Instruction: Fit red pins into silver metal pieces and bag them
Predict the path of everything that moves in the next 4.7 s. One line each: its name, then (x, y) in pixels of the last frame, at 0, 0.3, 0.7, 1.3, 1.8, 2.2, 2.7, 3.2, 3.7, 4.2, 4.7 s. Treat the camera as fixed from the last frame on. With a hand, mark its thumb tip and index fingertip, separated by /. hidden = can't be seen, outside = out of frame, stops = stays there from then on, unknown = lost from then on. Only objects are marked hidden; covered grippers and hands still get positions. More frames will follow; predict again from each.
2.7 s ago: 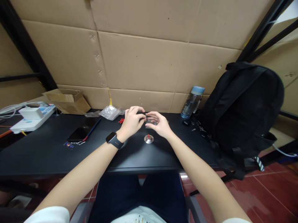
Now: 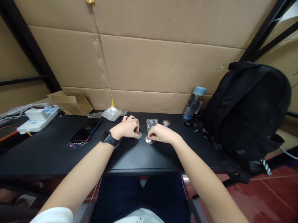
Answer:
silver metal disc with red pin: (138, 135) (138, 135) (142, 126) (148, 120) (148, 121) (155, 118) (164, 128) (159, 128) (155, 128) (153, 127) hidden
silver metal disc with red pin: (150, 139) (150, 138) (149, 127) (149, 120) (150, 121) (156, 118) (165, 129) (161, 129) (157, 128) (154, 128) hidden
small clear plastic bag: (152, 123) (152, 123) (152, 123) (152, 123) (152, 123) (154, 126) (153, 128) (151, 128) (153, 129) stops
left hand: (138, 135)/(136, 134) (140, 132)/(136, 135) (139, 124)/(139, 126) (146, 120)/(146, 120) (147, 120)/(146, 120) (152, 138)/(154, 131) (154, 142)/(158, 137) (153, 143)/(158, 138) (151, 144)/(157, 139) (146, 141)/(150, 139) (143, 129)/(150, 125)
right hand: (151, 139)/(149, 141) (154, 137)/(153, 140) (153, 128)/(152, 130) (150, 121)/(152, 121) (150, 121)/(148, 115) (154, 120)/(154, 112) (163, 137)/(162, 131) (159, 135)/(157, 130) (153, 130)/(156, 125) (153, 126)/(155, 125) (158, 127)/(154, 125)

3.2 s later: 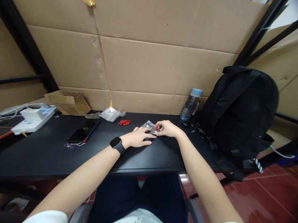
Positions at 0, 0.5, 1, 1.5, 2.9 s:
silver metal disc with red pin: (157, 129) (154, 129) (151, 128) hidden hidden
silver metal disc with red pin: (159, 129) (155, 129) (152, 129) hidden hidden
left hand: (151, 143)/(156, 138) (150, 144)/(156, 139) (144, 141)/(149, 140) (142, 130)/(148, 126) (144, 127)/(143, 132)
right hand: (157, 136)/(155, 130) (152, 131)/(154, 125) (151, 127)/(154, 126) (156, 127)/(153, 126) (157, 126)/(156, 129)

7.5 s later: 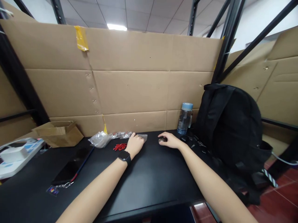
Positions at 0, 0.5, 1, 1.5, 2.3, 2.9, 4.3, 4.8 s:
silver metal disc: (162, 139) (162, 140) (162, 141) (162, 140) (151, 138) (145, 141) (146, 144) (147, 147)
red pin: hidden hidden hidden hidden (137, 140) (143, 142) (143, 144) (146, 148)
left hand: (144, 141)/(142, 143) (122, 137)/(125, 137) (123, 142)/(124, 144) (125, 142)/(125, 145) (139, 141)/(139, 140) (144, 141)/(144, 141) (144, 144)/(144, 144) (146, 148)/(147, 146)
right hand: (160, 143)/(158, 137) (161, 144)/(158, 139) (162, 145)/(158, 140) (162, 144)/(158, 139) (151, 143)/(149, 134) (146, 148)/(144, 136) (145, 143)/(146, 144) (148, 146)/(149, 147)

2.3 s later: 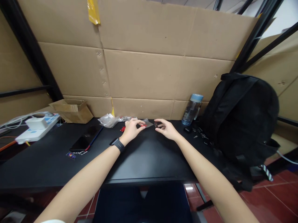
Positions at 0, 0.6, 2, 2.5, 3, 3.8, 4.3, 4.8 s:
silver metal disc: (156, 125) (151, 126) (151, 129) (152, 133) (150, 141) stops
silver metal disc: hidden hidden hidden hidden (165, 129) (167, 130) (166, 130) (156, 124)
red pin: (142, 125) (149, 127) (149, 129) (151, 133) (152, 139) stops
left hand: (145, 127)/(145, 125) (149, 127)/(149, 127) (149, 129)/(150, 130) (151, 134)/(151, 132) (130, 128)/(131, 127) (136, 135)/(136, 136) (139, 127)/(139, 128) (144, 127)/(144, 128)
right hand: (156, 130)/(154, 121) (151, 132)/(151, 122) (151, 129)/(151, 130) (152, 131)/(153, 133) (161, 132)/(159, 131) (166, 133)/(163, 129) (167, 133)/(164, 128) (157, 128)/(156, 122)

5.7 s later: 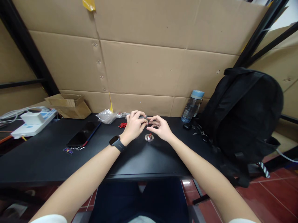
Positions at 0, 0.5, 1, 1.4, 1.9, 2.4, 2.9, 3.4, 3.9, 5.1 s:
silver metal disc: (149, 138) (149, 138) (149, 138) (149, 138) (149, 138) (149, 138) (149, 138) (149, 138) (149, 138) (153, 132)
silver metal disc: (149, 122) (149, 123) (151, 124) (151, 124) (152, 125) (152, 127) (152, 125) (147, 123) (149, 133) (140, 133)
red pin: (147, 123) (148, 123) (148, 124) (148, 125) (149, 126) (148, 127) (149, 127) (151, 124) (150, 131) hidden
left hand: (146, 123)/(147, 124) (147, 123)/(148, 124) (149, 125)/(150, 126) (149, 126)/(150, 127) (149, 131)/(153, 120) (151, 132)/(150, 124) (151, 132)/(150, 122) (149, 129)/(147, 120) (149, 132)/(149, 129) (140, 131)/(140, 133)
right hand: (148, 129)/(152, 123) (150, 124)/(150, 124) (151, 126)/(150, 126) (152, 127)/(152, 128) (153, 127)/(152, 128) (153, 128)/(152, 129) (153, 127)/(153, 128) (154, 125)/(154, 126) (151, 130)/(152, 131) (156, 131)/(156, 133)

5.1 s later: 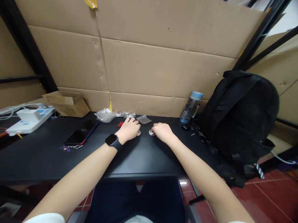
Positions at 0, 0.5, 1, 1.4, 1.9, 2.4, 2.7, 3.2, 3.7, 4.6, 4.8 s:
silver metal disc: (152, 132) (153, 132) (150, 122) (149, 122) (148, 122) (148, 123) (148, 123) (151, 121) (152, 121) (154, 120) (156, 119)
silver metal disc: (139, 133) (140, 132) (143, 121) (145, 121) (147, 122) (147, 123) (148, 123) (150, 121) (151, 121) (153, 120) (155, 119)
red pin: hidden hidden (140, 120) (142, 120) (144, 121) (145, 123) (145, 123) (148, 120) (148, 121) (151, 120) (153, 119)
clear bubble-wrap bag: hidden hidden hidden hidden hidden (106, 114) (106, 114) (107, 114) (108, 114) (106, 101) (125, 102)
left hand: (139, 130)/(139, 132) (138, 129)/(140, 131) (141, 120)/(141, 120) (143, 121)/(143, 122) (145, 121)/(145, 122) (145, 122)/(145, 123) (145, 122)/(144, 122) (106, 115)/(103, 116) (106, 117)/(105, 116) (102, 101)/(103, 98) (129, 110)/(132, 108)
right hand: (155, 131)/(154, 133) (156, 131)/(154, 131) (152, 121)/(151, 123) (152, 121)/(151, 123) (151, 122)/(150, 123) (149, 123)/(151, 122) (150, 122)/(149, 118) (151, 122)/(152, 117) (151, 122)/(152, 117) (154, 121)/(154, 115) (155, 119)/(155, 115)

